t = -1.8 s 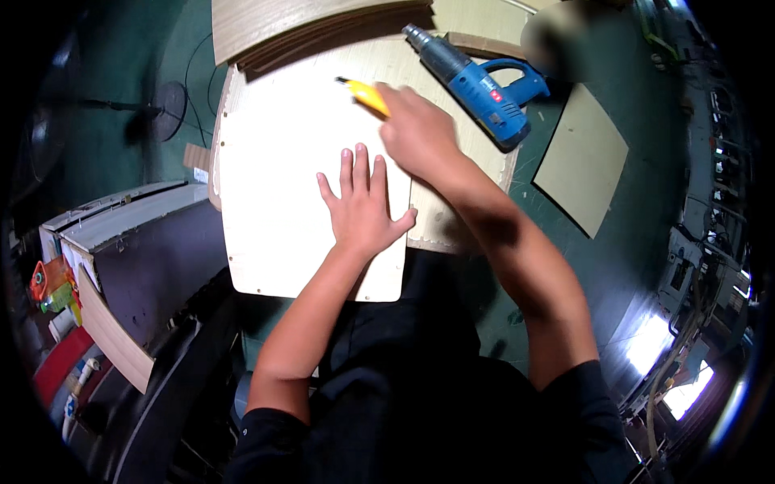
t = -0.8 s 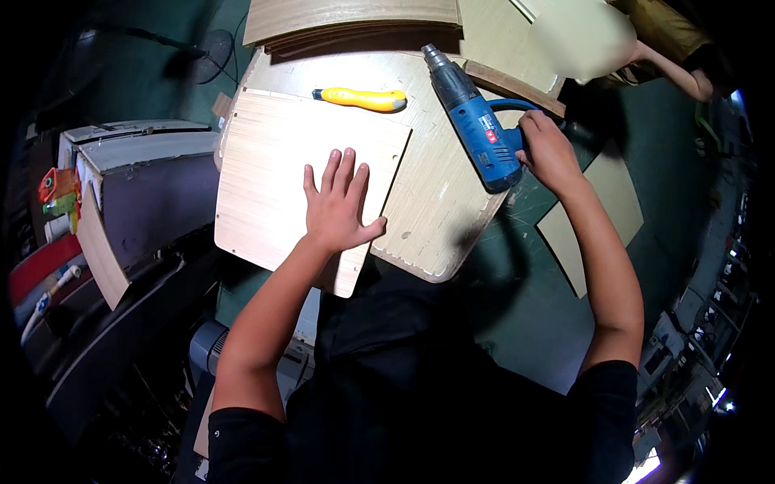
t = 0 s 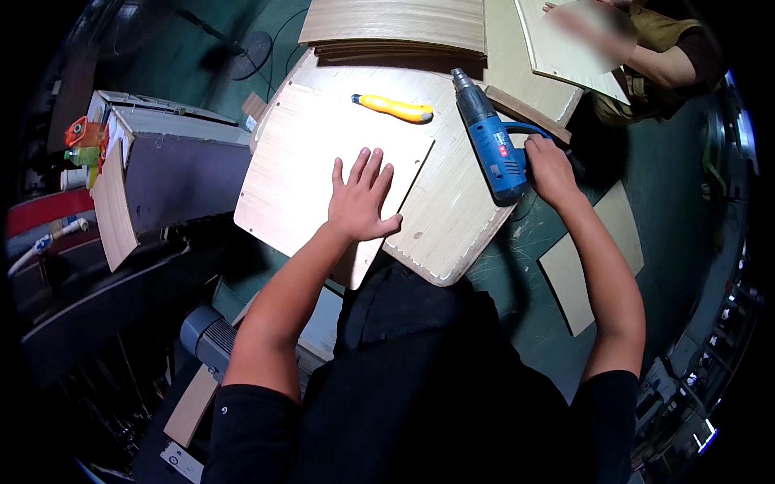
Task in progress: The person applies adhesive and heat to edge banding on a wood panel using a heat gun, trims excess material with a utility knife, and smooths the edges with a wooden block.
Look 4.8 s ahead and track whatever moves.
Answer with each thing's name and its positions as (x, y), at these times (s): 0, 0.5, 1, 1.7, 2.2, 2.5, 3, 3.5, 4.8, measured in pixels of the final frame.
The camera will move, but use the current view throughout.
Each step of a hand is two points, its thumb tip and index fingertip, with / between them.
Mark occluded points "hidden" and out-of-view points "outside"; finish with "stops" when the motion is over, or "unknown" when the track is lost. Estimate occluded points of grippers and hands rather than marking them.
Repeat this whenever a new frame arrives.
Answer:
blue heat gun: (492, 143) (492, 143) (490, 143) (573, 240) (546, 233) (533, 228) (528, 224) (561, 200) (504, 197)
left hand: (395, 216)/(387, 165) (397, 216)/(388, 165) (396, 216)/(387, 165) (395, 214)/(385, 164) (398, 207)/(387, 166) (401, 205)/(389, 164) (387, 192)/(386, 175) (343, 175)/(351, 165) (385, 226)/(387, 201)
right hand: (529, 166)/(529, 150) (532, 161)/(529, 150) (526, 170)/(524, 150) (547, 286)/(555, 268) (526, 281)/(530, 261) (522, 276)/(524, 256) (522, 269)/(517, 253) (572, 239)/(539, 235) (516, 222)/(499, 231)

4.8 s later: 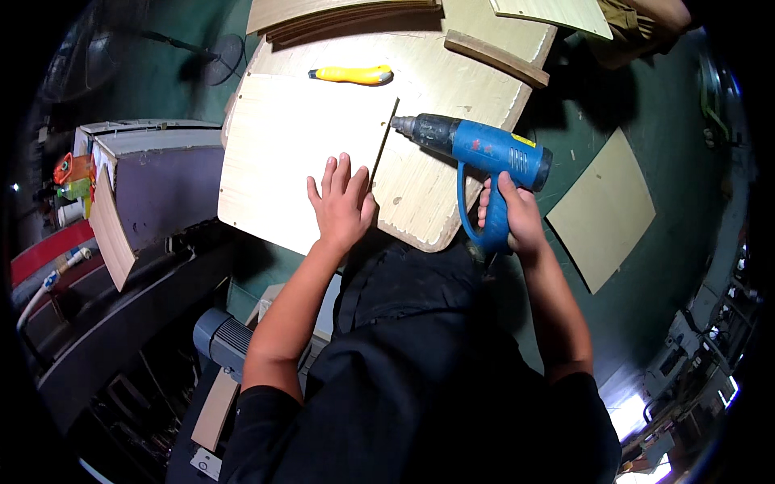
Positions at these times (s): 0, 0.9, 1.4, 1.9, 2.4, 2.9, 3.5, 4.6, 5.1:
blue heat gun: (484, 146) (482, 142) (478, 155) (448, 156) (450, 194) (436, 193) (400, 193) stops
long wooden block: (496, 58) (496, 58) (496, 58) (496, 58) (496, 58) (496, 58) (496, 58) (407, 91) (404, 99)
pale wood panel with holes: (305, 163) (305, 163) (305, 164) (304, 163) (303, 160) (296, 152) (285, 134) stops
left hand: (366, 197)/(364, 171) (367, 197)/(366, 172) (367, 198)/(365, 172) (368, 197)/(365, 171) (366, 197)/(365, 171) (360, 177)/(366, 149) (352, 147)/(357, 117) (357, 147)/(363, 117) (357, 147)/(363, 117)
right hand: (503, 173)/(486, 185) (498, 169)/(486, 180) (497, 184)/(488, 188) (473, 210)/(475, 172) (457, 247)/(466, 221) (417, 237)/(438, 219) (482, 97)/(491, 65) (397, 88)/(409, 63) (395, 90)/(408, 68)

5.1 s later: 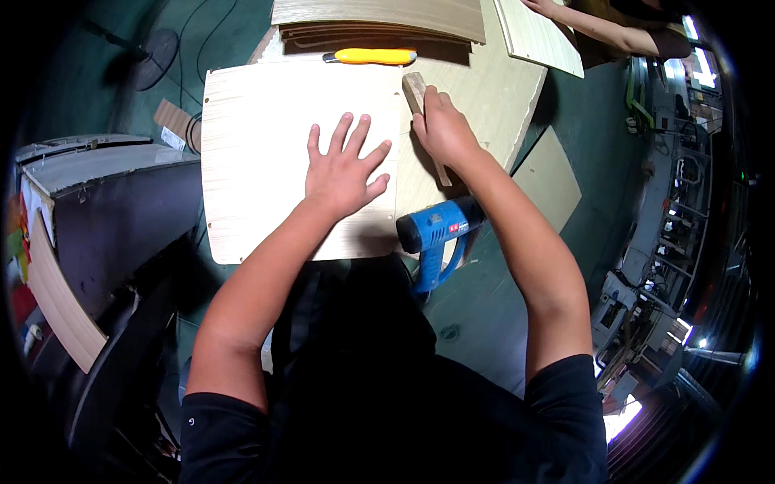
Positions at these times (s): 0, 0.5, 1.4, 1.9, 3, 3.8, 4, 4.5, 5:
blue heat gun: (441, 224) (441, 224) (441, 224) (441, 224) (441, 224) (461, 228) (517, 270) (474, 224) (477, 208)
long wooden block: (426, 127) (426, 141) (426, 160) (426, 165) (456, 99) (457, 105) stops
right hand: (419, 117)/(432, 95) (421, 137)/(431, 116) (423, 158)/(430, 141) (422, 163)/(429, 147) (444, 105)/(444, 78) (438, 264)/(460, 245) (478, 301)/(493, 286) (497, 254)/(478, 249) (510, 227)/(485, 227)

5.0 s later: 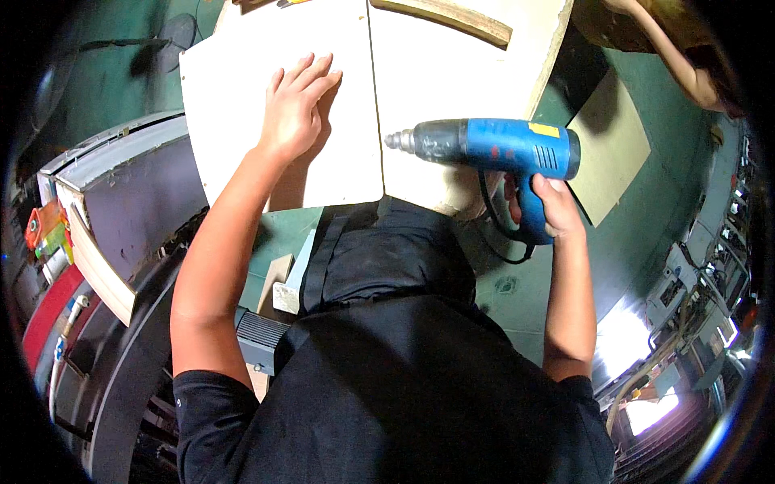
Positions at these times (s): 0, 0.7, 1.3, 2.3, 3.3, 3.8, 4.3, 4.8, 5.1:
blue heat gun: (496, 145) (493, 135) (490, 146) (527, 279) (486, 262) (478, 260) (466, 258) stops
pale wood panel with holes: (285, 106) (282, 107) (279, 112) (284, 111) (327, 119) (325, 125) (324, 127) (328, 124) (327, 121)
left hand: (308, 93)/(336, 72) (290, 92)/(328, 70) (290, 92)/(330, 70) (325, 195)/(329, 151) (347, 227)/(366, 184) (345, 232)/(369, 191) (339, 233)/(363, 194) (347, 228)/(369, 187) unknown
right hand: (536, 171)/(511, 170) (532, 159)/(511, 158) (537, 184)/(516, 184) (525, 316)/(533, 305) (475, 275)/(484, 278) (466, 276)/(475, 271) (457, 275)/(464, 270) stops

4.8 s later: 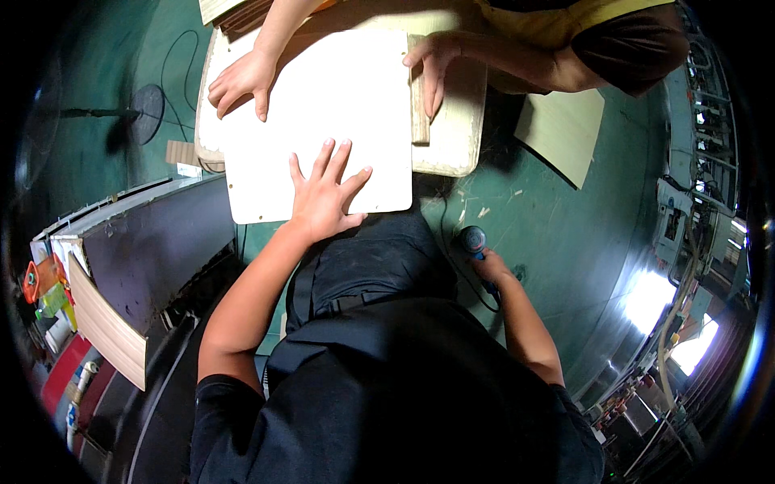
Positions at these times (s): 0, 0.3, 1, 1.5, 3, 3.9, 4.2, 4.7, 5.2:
blue heat gun: (472, 242) (470, 245) (473, 242) (471, 244) (504, 213) (562, 157) (567, 88) (550, 58) (538, 68)
pale wood panel with holes: (318, 123) (317, 121) (313, 116) (315, 106) (317, 121) (304, 130) (307, 138) (355, 143) (362, 134)
right hand: (468, 260)/(475, 253) (467, 259)/(473, 255) (468, 258)/(475, 254) (467, 260)/(470, 252) (494, 223)/(500, 221) (555, 188)/(552, 191) (574, 123)/(562, 122) (574, 79)/(558, 86) (567, 89)/(546, 93)

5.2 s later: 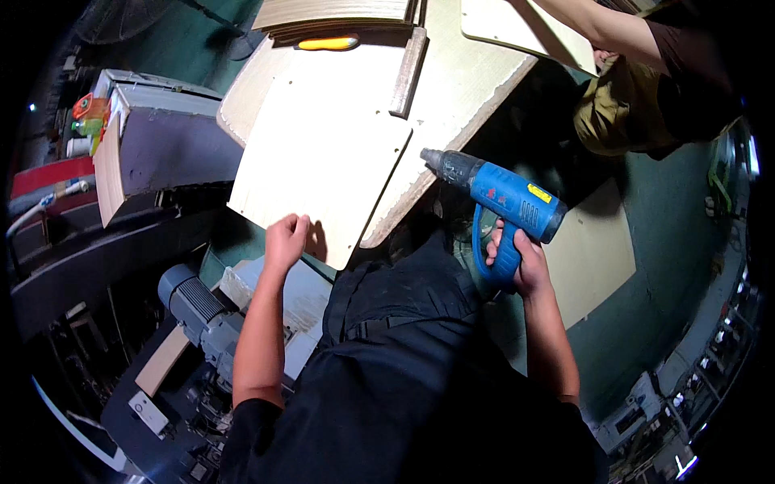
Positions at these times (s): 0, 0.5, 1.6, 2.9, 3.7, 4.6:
blue heat gun: (504, 194) (490, 232) (487, 194) (470, 225) (480, 195) (344, 149)
left hand: (307, 215)/(302, 230) (319, 142)/(318, 142) (344, 218)/(351, 199) (346, 220)/(354, 202) stops
right hand: (518, 230)/(500, 223) (492, 272)/(478, 257) (506, 225)/(476, 214) (489, 251)/(464, 247) (504, 221)/(479, 222) (362, 201)/(365, 170)

